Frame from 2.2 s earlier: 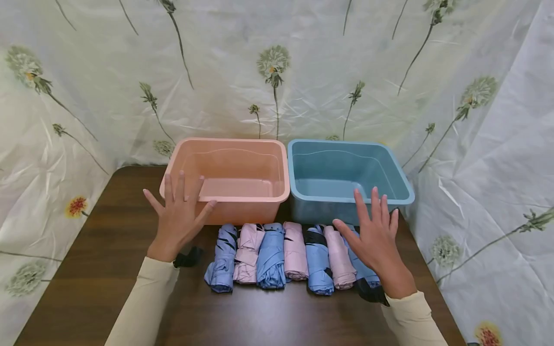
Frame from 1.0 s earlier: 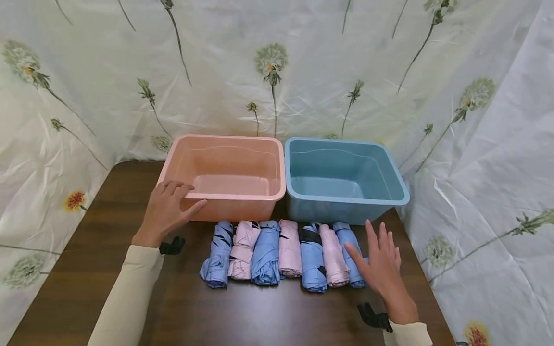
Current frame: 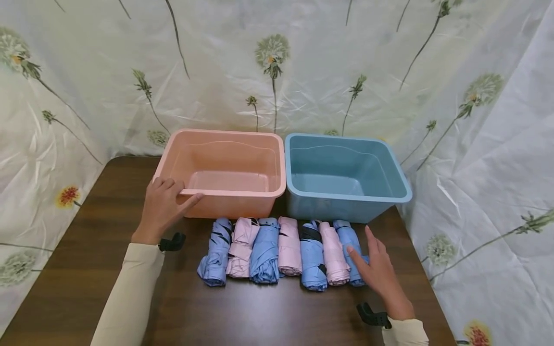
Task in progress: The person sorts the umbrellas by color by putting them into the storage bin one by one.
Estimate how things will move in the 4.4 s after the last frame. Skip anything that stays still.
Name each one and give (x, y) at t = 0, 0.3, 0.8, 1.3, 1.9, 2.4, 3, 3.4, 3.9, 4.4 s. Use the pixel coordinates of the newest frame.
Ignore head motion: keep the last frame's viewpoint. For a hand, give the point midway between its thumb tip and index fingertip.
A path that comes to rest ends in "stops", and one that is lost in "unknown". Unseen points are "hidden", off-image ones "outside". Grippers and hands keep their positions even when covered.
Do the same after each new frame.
folded blue umbrella: (350, 251) (350, 251) (350, 251) (350, 251) (350, 251) (350, 251) (357, 255) (362, 253) (360, 250) (358, 245)
right hand: (366, 234) (364, 236) (359, 243) (358, 244) (358, 243) (358, 240) (366, 242) (370, 239) (368, 237) (367, 230)

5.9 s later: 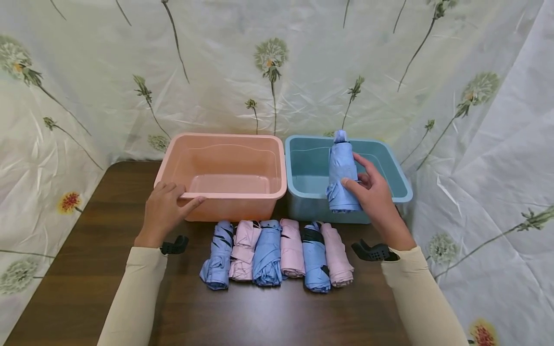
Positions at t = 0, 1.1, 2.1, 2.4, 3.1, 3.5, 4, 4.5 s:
folded blue umbrella: (343, 174) (322, 157) (313, 171) (313, 172) (304, 184) stops
right hand: (355, 166) (335, 150) (324, 165) (323, 166) (324, 160) (321, 163) (312, 167) (308, 172)

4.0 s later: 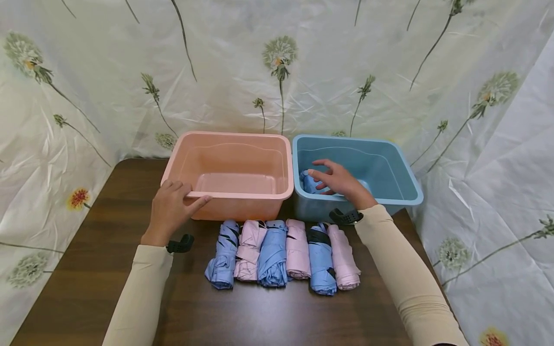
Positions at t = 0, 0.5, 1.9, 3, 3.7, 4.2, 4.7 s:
right hand: (320, 168) (315, 173) (309, 166) (341, 174) (362, 194) (360, 218) (359, 230)

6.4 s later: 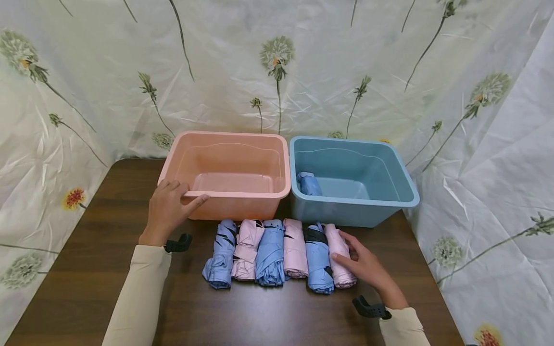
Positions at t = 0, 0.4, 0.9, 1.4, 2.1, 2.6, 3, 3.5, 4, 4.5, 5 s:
folded pink umbrella: (339, 256) (340, 256) (340, 256) (340, 256) (340, 256) (341, 255) (340, 252) (337, 250) (331, 249) (329, 246) (327, 239)
right hand: (345, 240) (344, 241) (344, 241) (346, 241) (348, 241) (349, 241) (350, 239) (348, 236) (342, 235) (342, 232) (341, 226)

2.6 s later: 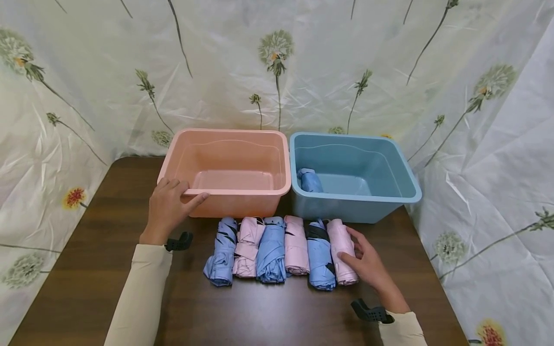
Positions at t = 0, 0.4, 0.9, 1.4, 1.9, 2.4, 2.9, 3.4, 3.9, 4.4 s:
folded pink umbrella: (342, 252) (341, 249) (339, 247) (332, 246) (330, 243) (328, 236) (323, 225) (312, 208) (303, 194) (294, 180)
right hand: (351, 238) (352, 235) (349, 233) (343, 232) (343, 229) (342, 223) (338, 213) (327, 197) (317, 183) (309, 169)

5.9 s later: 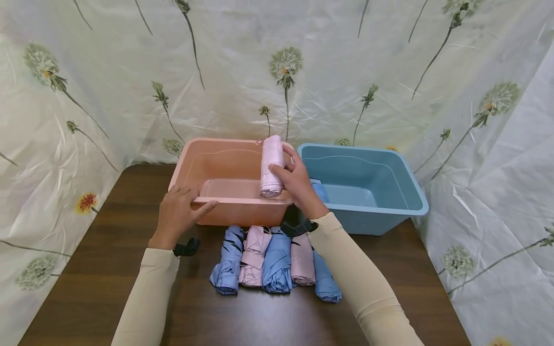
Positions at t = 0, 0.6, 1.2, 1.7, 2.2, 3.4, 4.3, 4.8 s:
folded pink umbrella: (272, 166) (252, 166) (236, 169) (234, 173) (229, 187) stops
right hand: (286, 155) (265, 155) (249, 157) (248, 161) (250, 158) (266, 157) (294, 163) (316, 184)

